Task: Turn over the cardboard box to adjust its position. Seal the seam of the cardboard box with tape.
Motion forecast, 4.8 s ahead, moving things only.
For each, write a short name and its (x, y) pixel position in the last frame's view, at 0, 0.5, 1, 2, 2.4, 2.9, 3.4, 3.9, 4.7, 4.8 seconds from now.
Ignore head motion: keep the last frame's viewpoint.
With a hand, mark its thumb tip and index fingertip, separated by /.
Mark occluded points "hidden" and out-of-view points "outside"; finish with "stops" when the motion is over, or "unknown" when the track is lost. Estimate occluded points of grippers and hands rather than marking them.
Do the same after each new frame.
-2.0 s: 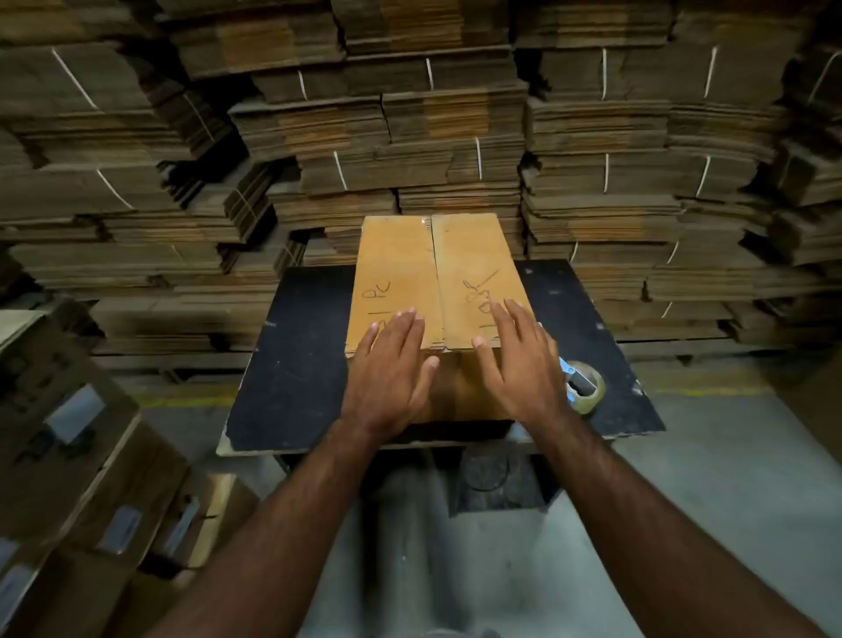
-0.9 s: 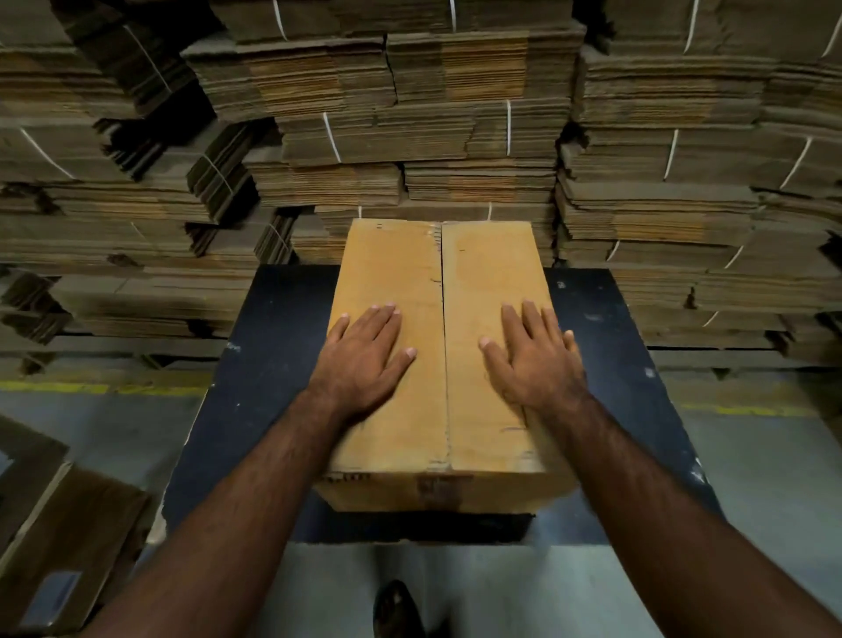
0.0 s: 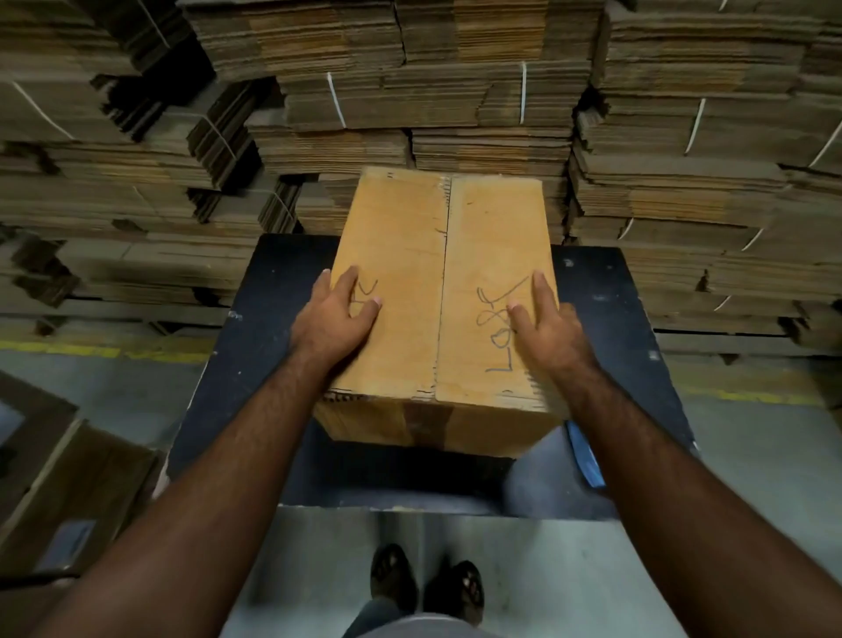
brown cardboard box with handwriting: (443, 308) (444, 330) (433, 331) (402, 341) (413, 336) (391, 343) (400, 322) (397, 315) (410, 335) (410, 335)
blue tape dispenser with clear tape roll: (585, 456) (585, 456) (585, 456) (585, 456) (585, 456) (585, 456) (585, 456) (614, 439) (740, 300) (686, 287)
left hand: (377, 296)/(351, 263) (376, 317)/(322, 290) (387, 330)/(372, 332) (291, 306)/(279, 276) (335, 329)/(328, 286) (352, 338)/(332, 288) (362, 298)/(332, 258) (480, 347)/(454, 308) (496, 310)/(470, 302) (488, 278)/(482, 290)
right hand: (515, 300)/(542, 270) (521, 327)/(565, 295) (483, 250)/(532, 245) (408, 336)/(462, 306) (411, 318)/(444, 286) (505, 320)/(543, 290) (534, 284)/(564, 262) (578, 445)/(609, 425) (676, 276)/(702, 234) (611, 284)/(653, 221)

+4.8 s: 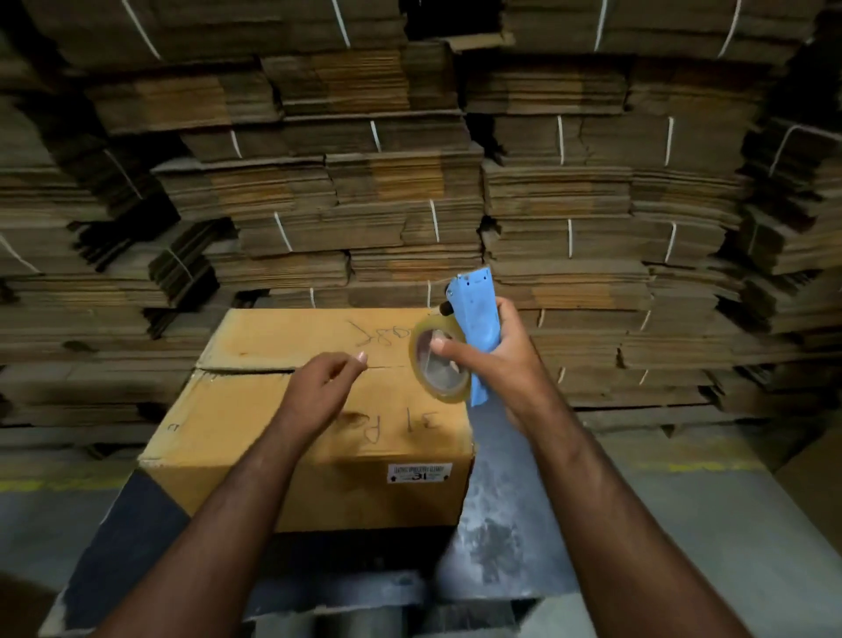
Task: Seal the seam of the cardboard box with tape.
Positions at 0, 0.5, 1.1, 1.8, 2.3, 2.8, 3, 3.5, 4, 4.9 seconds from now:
blue tape dispenser with clear tape roll: (460, 341) (309, 399) (250, 394) (159, 368) (121, 346) (154, 329) (169, 320) (198, 312) (193, 321) (189, 343)
left hand: (363, 354)/(367, 366) (283, 314)/(307, 346) (281, 324)/(280, 348) (180, 297)/(178, 316) (157, 325)/(148, 334) (164, 317)/(152, 320) (158, 321)/(151, 324) (170, 331)/(161, 336) (168, 331)/(161, 345) (189, 407)/(185, 404)
right hand: (435, 347)/(468, 303) (334, 405)/(329, 346) (299, 401)/(292, 347) (260, 387)/(267, 339) (226, 372)/(237, 315) (249, 360)/(241, 308) (245, 349)/(234, 305) (244, 345)/(226, 299) (242, 350)/(229, 309) (224, 368)/(219, 337)

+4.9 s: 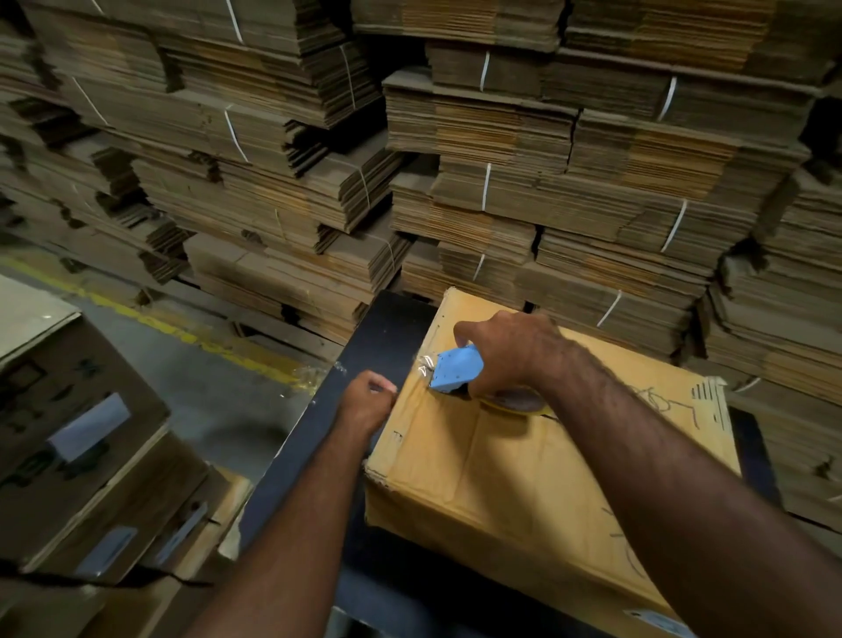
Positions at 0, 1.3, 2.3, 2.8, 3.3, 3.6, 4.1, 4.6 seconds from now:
brown cardboard box with handwriting: (539, 460) (547, 466) (541, 463) (529, 461) (517, 453) (512, 449) (500, 444) (496, 441)
blue tape dispenser with clear tape roll: (474, 375) (518, 389) (527, 381) (546, 407) (533, 394) (527, 385) (574, 418) (575, 420)
left hand: (393, 394)/(392, 391) (443, 390)/(434, 346) (447, 365)/(438, 333) (480, 426)/(461, 372) (460, 362)/(435, 320) (452, 348)/(440, 312) (460, 358)/(440, 314) (509, 387)/(488, 341)
right hand: (464, 387)/(461, 341) (513, 409)/(491, 355) (529, 403)/(501, 351) (538, 420)/(519, 368) (527, 404)/(510, 354) (523, 396)/(504, 349) (568, 430)/(548, 376) (578, 431)/(557, 380)

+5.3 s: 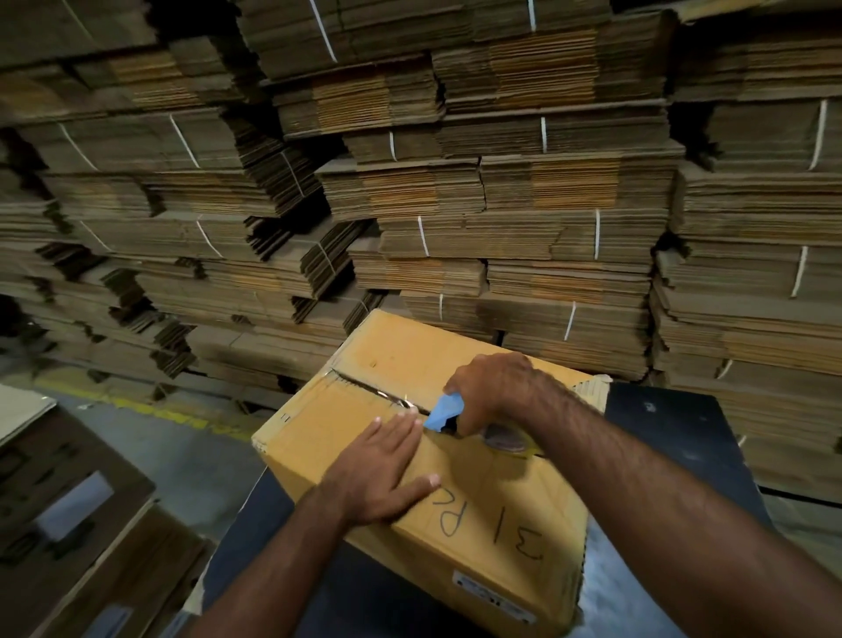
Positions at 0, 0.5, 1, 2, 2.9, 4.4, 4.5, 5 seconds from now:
brown cardboard box with handwriting: (434, 460) (447, 452) (441, 443) (438, 438) (445, 450) stops
blue tape dispenser with clear tape roll: (459, 418) (466, 406) (454, 399) (562, 422) (566, 425) (577, 427) (579, 426) (705, 470)
left hand: (437, 473)/(422, 413) (469, 469)/(443, 416) (404, 382)/(351, 347) (501, 432)/(476, 379) (395, 384)/(346, 362) (552, 457)/(531, 404) (556, 467)/(530, 404) (553, 480)/(523, 409)
right hand: (457, 431)/(453, 394) (478, 423)/(456, 381) (472, 418)/(457, 378) (569, 438)/(535, 404) (573, 443)/(536, 403) (576, 441)/(539, 401) (577, 440)/(539, 400) (704, 489)/(649, 428)

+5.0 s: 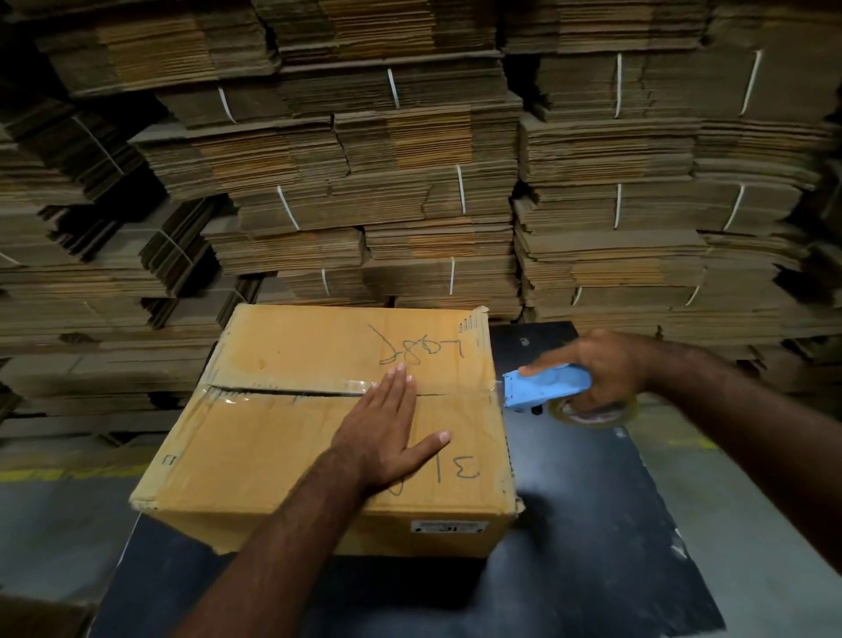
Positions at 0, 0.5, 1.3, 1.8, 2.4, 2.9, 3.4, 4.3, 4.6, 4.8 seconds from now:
blue tape dispenser with clear tape roll: (559, 392) (558, 401) (558, 403) (577, 410) (599, 456) (553, 481) (538, 521) stops
left hand: (444, 433)/(410, 372) (541, 451)/(493, 369) (512, 434)/(448, 369) (523, 439)/(507, 375) (523, 439)/(508, 385) (528, 452)/(500, 407) (508, 441)/(491, 390) (262, 413)/(261, 374) (202, 391)/(201, 372) (202, 397)/(202, 378)
right hand: (564, 406)/(518, 365) (558, 413)/(521, 372) (556, 417)/(520, 374) (578, 428)/(544, 376) (598, 467)/(575, 435) (521, 494)/(526, 463) (519, 386)/(493, 377) (319, 396)/(335, 361) (211, 413)/(227, 374) (215, 409)/(232, 368)

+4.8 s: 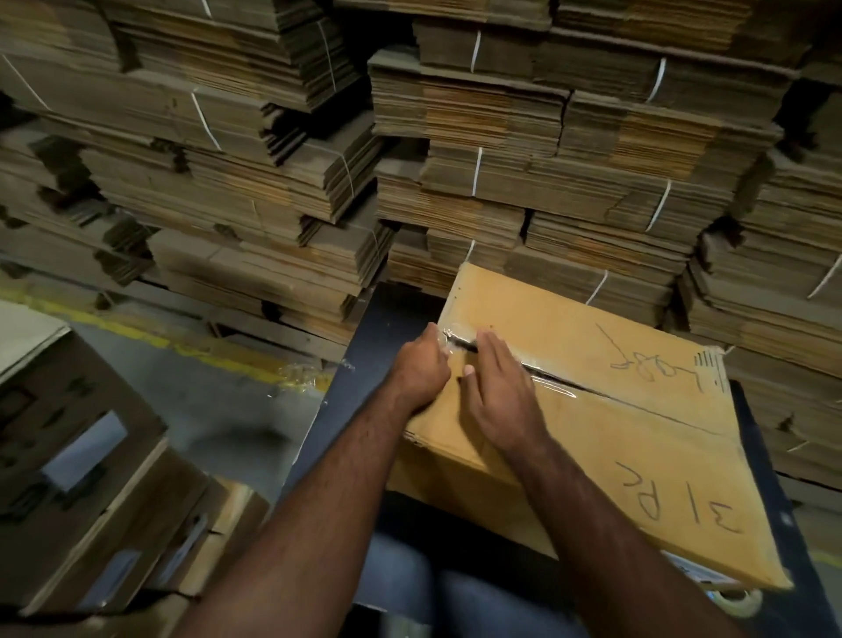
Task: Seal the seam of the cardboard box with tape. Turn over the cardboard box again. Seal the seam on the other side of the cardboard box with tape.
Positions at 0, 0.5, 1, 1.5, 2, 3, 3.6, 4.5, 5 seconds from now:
brown cardboard box with handwriting: (579, 421) (579, 421) (559, 418) (531, 389) (567, 409) (603, 456) (605, 468) (598, 473) (598, 473)
blue tape dispenser with clear tape roll: (734, 600) (734, 600) (734, 600) (734, 600) (734, 600) (734, 600) (742, 577) outside (836, 607)
left hand: (445, 347)/(437, 327) (450, 351)/(443, 316) (553, 508)/(547, 399) (478, 424)/(475, 354) (535, 365)/(497, 329) (593, 582)/(516, 458) (619, 594)/(557, 502) (626, 601)/(567, 493) (735, 530)/(709, 525)
right hand: (470, 366)/(484, 329) (475, 364)/(492, 329) (590, 361)/(613, 334) (602, 342)/(636, 316) (677, 399)/(690, 399) (711, 604)/(741, 546) (745, 607)/(737, 591) outside outside

